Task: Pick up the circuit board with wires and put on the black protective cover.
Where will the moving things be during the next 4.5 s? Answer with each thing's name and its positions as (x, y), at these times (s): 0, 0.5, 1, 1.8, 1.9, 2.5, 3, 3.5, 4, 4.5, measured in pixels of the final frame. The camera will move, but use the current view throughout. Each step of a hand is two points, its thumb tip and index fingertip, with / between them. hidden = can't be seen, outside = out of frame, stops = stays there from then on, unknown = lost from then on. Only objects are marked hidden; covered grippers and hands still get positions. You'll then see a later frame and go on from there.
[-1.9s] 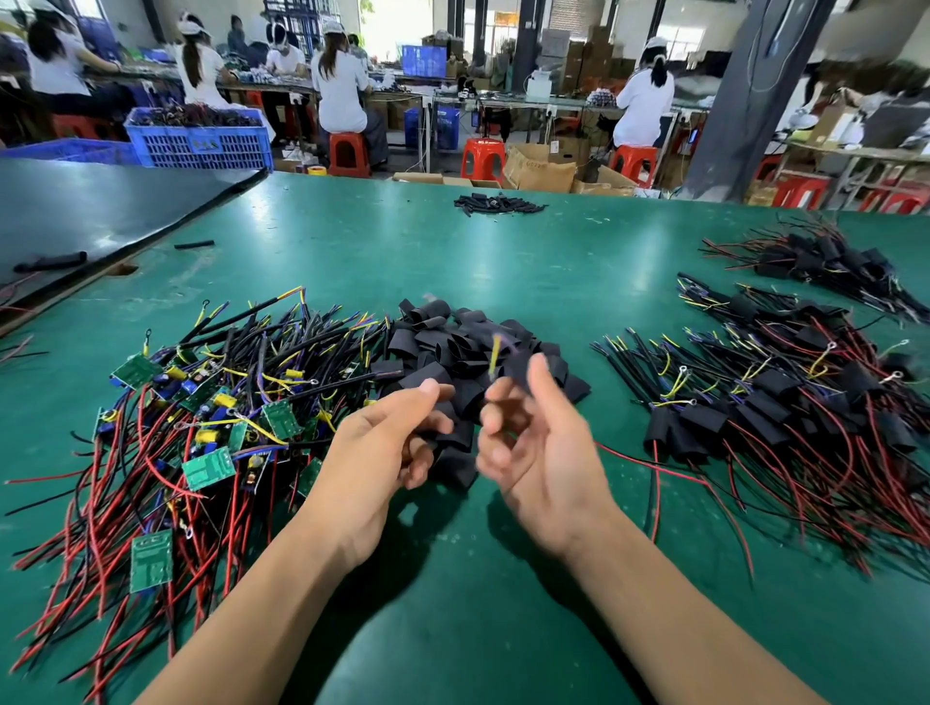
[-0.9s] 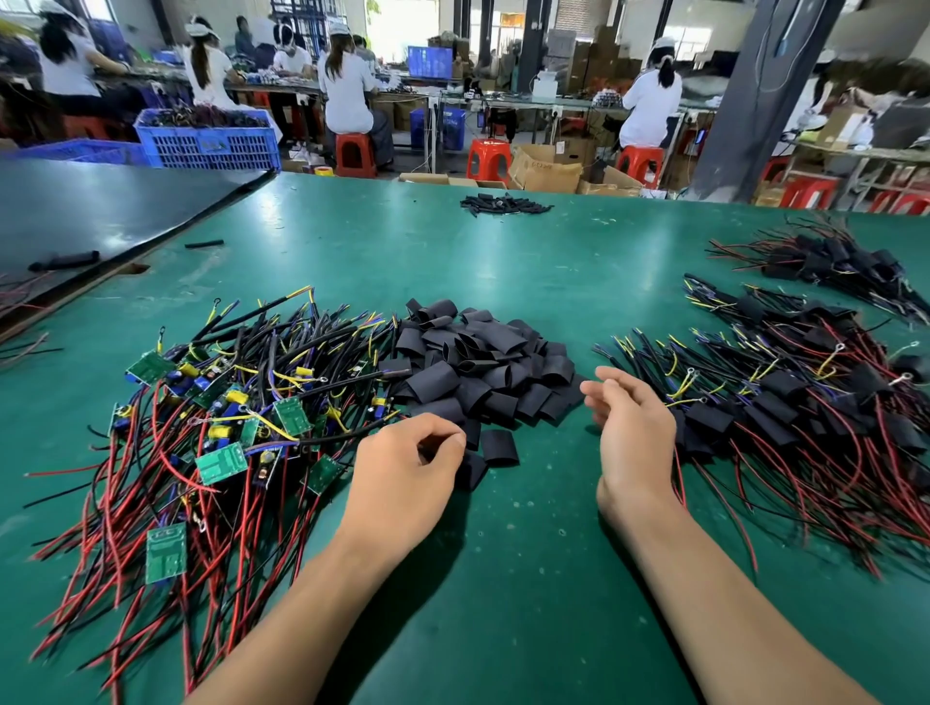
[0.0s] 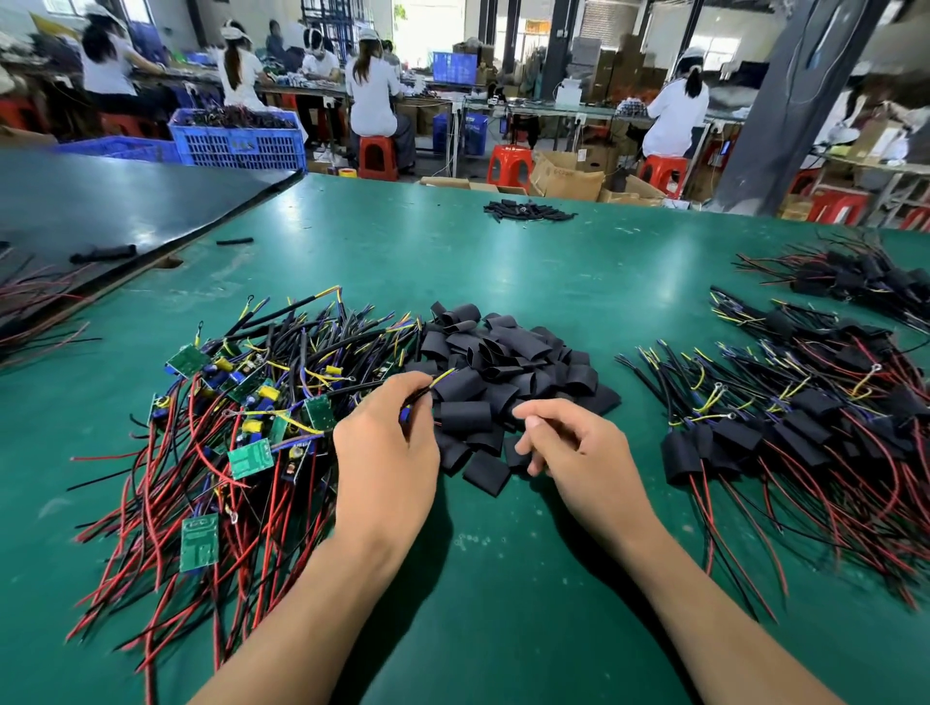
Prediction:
green circuit board with wires: (250, 459) (317, 453) (426, 417) (529, 463) (536, 471) (448, 392) (470, 435) (500, 459) (493, 445) (439, 392)
black protective sleeve: (516, 449) hidden hidden hidden hidden (522, 453) (560, 424) (537, 435) (517, 411) (576, 381)
left hand: (428, 394)/(439, 379) (498, 431)/(527, 390) (522, 455)/(526, 443) (535, 445)/(530, 433) (537, 452)/(540, 447) (433, 374)/(431, 381) (478, 407)/(474, 418) (513, 432)/(520, 448) (499, 429)/(508, 420) (430, 374)/(438, 371)
right hand: (529, 423)/(512, 416) (517, 396)/(491, 396) (618, 354)/(591, 356) (632, 351)/(606, 343) (622, 351)/(592, 339) (507, 472)/(508, 432) (516, 420)/(529, 423) (498, 455)/(518, 443) (511, 424)/(500, 405) (582, 384)/(569, 380)

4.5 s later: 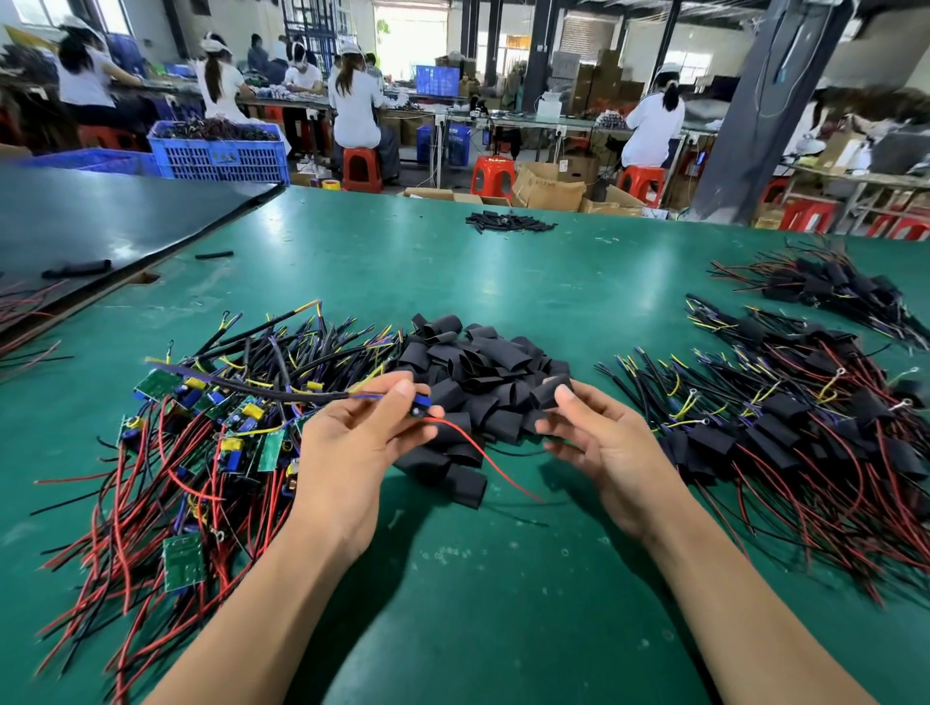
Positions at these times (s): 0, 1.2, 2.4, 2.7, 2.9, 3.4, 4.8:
green circuit board with wires: (414, 406) (393, 391) (386, 388) (383, 387) (383, 386) (385, 387) (458, 407)
black protective sleeve: (551, 391) (558, 393) (556, 395) (557, 408) (555, 414) (537, 412) (498, 407)
left hand: (406, 387)/(415, 384) (381, 372)/(388, 377) (373, 371)/(382, 378) (368, 371)/(378, 376) (368, 370)/(376, 376) (367, 369)/(378, 377) (449, 411)/(461, 417)
right hand: (557, 394)/(545, 390) (571, 395)/(547, 385) (569, 398)/(543, 386) (567, 413)/(542, 395) (568, 418)/(540, 400) (540, 419)/(526, 394) (499, 419)/(500, 399)

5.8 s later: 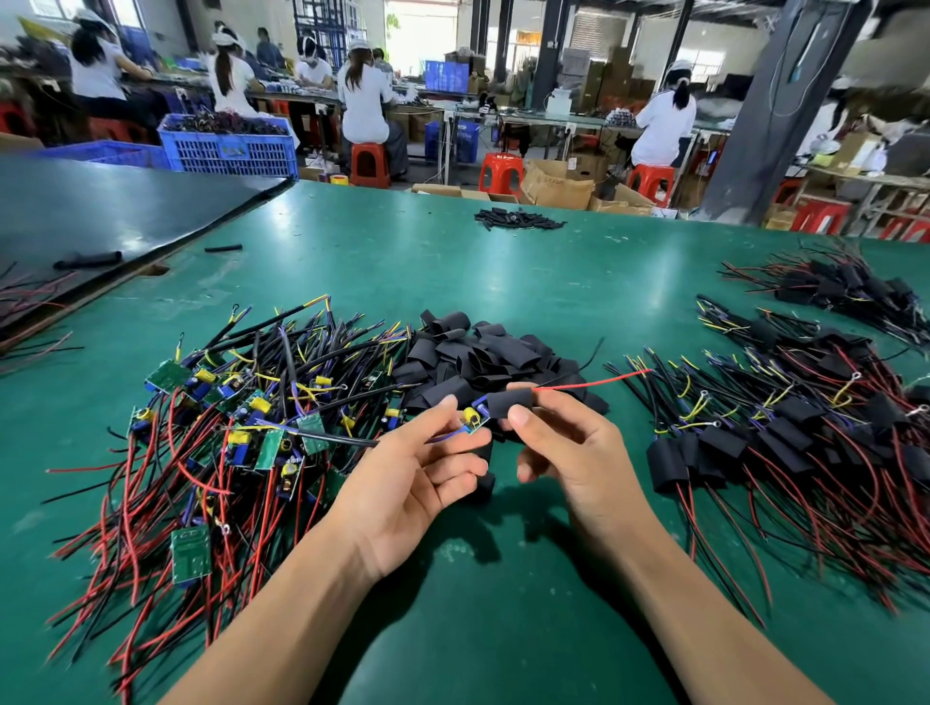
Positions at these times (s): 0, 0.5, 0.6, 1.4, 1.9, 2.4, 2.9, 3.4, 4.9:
black protective sleeve: (510, 403) (505, 406) (502, 407) (493, 409) (488, 411) (479, 412) (485, 405) (480, 411) hidden
left hand: (462, 406)/(474, 424) (472, 421)/(471, 416) (471, 419)/(470, 414) (468, 416)/(469, 412) (459, 405)/(476, 409) (457, 396)/(465, 409) (460, 409)/(470, 411) (460, 411)/(462, 406) (441, 435)/(449, 441)
right hand: (506, 414)/(509, 401) (506, 409)/(494, 384) (513, 406)/(491, 389) (506, 405)/(483, 413) (508, 407)/(484, 406) (499, 414)/(476, 391) (503, 405)/(490, 381) (502, 413)/(483, 389) (652, 400)/(610, 399)

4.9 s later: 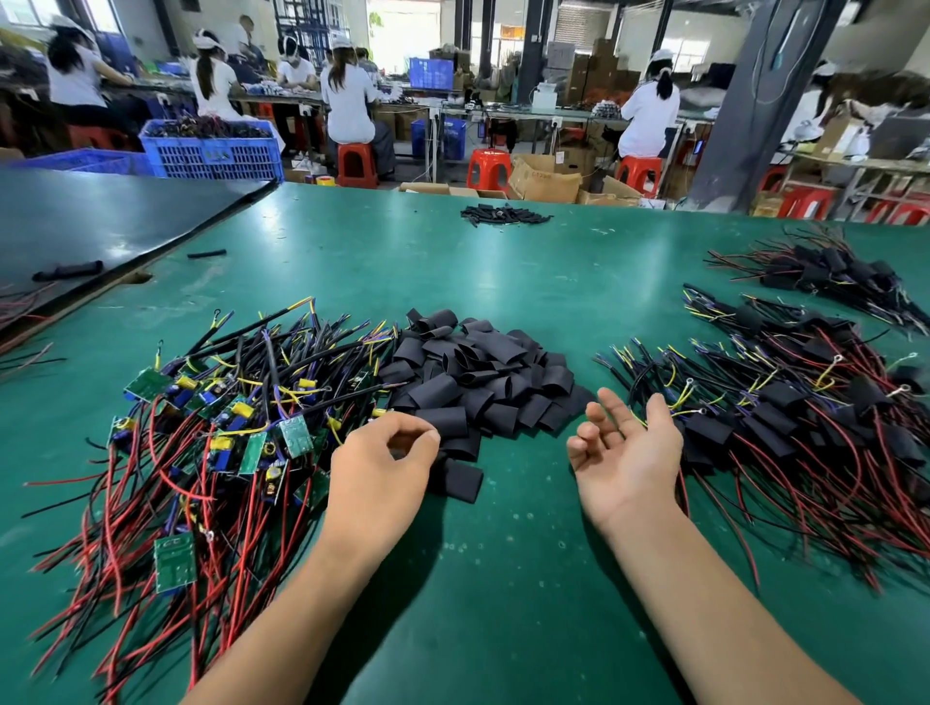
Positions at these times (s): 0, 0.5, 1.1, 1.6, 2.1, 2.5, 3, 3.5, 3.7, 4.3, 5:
green circuit board with wires: (295, 436) (295, 436) (295, 436) (345, 424) (380, 425) (406, 412) (424, 374) (416, 359) (408, 359) (388, 400) (389, 395)
green circuit board with wires: (381, 408) (381, 408) (381, 408) hidden hidden hidden (410, 409) (394, 386) (385, 382) (384, 411) (363, 381)
left hand: (428, 434)/(436, 439) (410, 430)/(372, 382) (401, 417)/(344, 374) (452, 411)/(428, 355) (480, 428)/(504, 382) (436, 420)/(425, 410) (419, 414)/(408, 397) (387, 394)/(378, 387) (376, 389)/(369, 384) (410, 407)/(383, 383) (380, 383)/(359, 347)
right hand: (637, 390)/(597, 391) (448, 475)/(454, 457) (451, 477)/(457, 467) (457, 475)/(451, 445) (494, 398)/(475, 387) (519, 377)/(491, 364) (551, 362)/(522, 345) (540, 371)/(514, 356) (525, 378)/(502, 362) (477, 404)/(454, 385) (499, 396)/(481, 381)

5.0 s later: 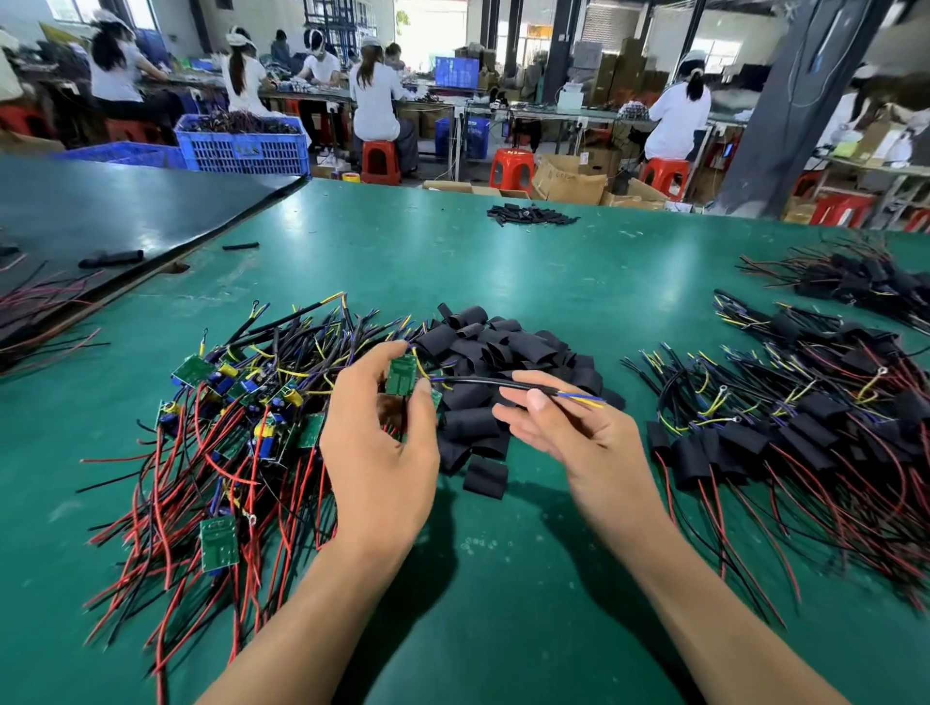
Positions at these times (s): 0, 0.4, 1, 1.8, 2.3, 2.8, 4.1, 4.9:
green circuit board with wires: (427, 390) (433, 388) (469, 346) (532, 325) (497, 361) (478, 400) (442, 417) (438, 417)
black protective sleeve: (485, 477) (485, 477) (485, 477) (485, 477) (485, 477) (485, 477) (496, 469) (517, 451)
green circuit board with wires: (401, 375) (394, 372) (324, 362) hidden hidden hidden hidden hidden
left hand: (418, 378)/(400, 341) (415, 376)/(394, 338) (349, 360)/(319, 333) (402, 397)/(373, 340) (409, 435)/(431, 428) (444, 382)/(471, 381) (416, 390)/(430, 404) (425, 404)/(421, 396)
right hand: (534, 395)/(516, 379) (572, 374)/(550, 363) (598, 369)/(578, 353) (629, 365)/(606, 356) (605, 374)/(592, 367) (583, 376)/(561, 373) (484, 484)/(490, 450) (503, 464)/(497, 447)

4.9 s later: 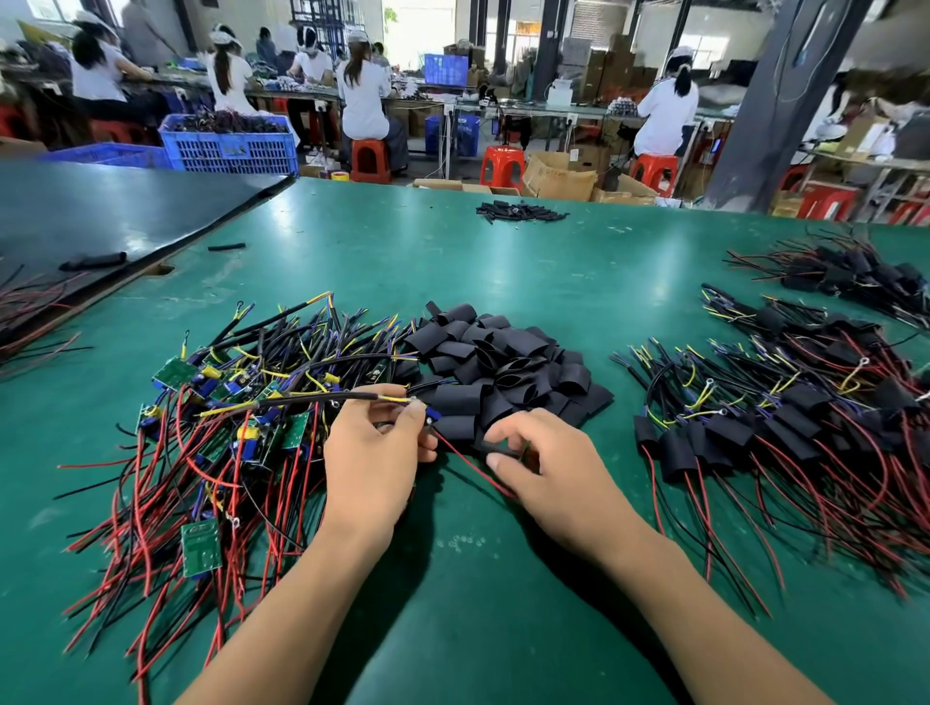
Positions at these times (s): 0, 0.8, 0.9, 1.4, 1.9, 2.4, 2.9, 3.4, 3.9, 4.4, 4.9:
green circuit board with wires: (424, 416) (465, 457) (463, 451) (411, 411) (387, 400) (387, 401) (394, 390) (380, 377) (406, 384) (461, 406) (459, 407)
black protective sleeve: (501, 448) (495, 441) (494, 430) (532, 389) (584, 367) (563, 375) (541, 387) (551, 386) (531, 393) (504, 402) (499, 406)
left hand: (411, 403)/(407, 395) (474, 427)/(479, 441) (467, 422)/(472, 439) (401, 384)/(404, 399) (377, 379)/(375, 385) (376, 380)/(375, 386) (387, 377)/(386, 380) (372, 369)/(368, 370) (401, 376)/(405, 376) (447, 393)/(450, 399) (449, 388)/(454, 406)
right hand: (490, 461)/(484, 444) (491, 422)/(487, 416) (483, 439)/(478, 411) (524, 401)/(531, 378) (582, 370)/(583, 363) (560, 378)/(557, 372) (541, 388)/(536, 380) (549, 384)/(548, 378) (528, 398)/(523, 388) (504, 409)/(502, 385) (497, 417)/(498, 391)

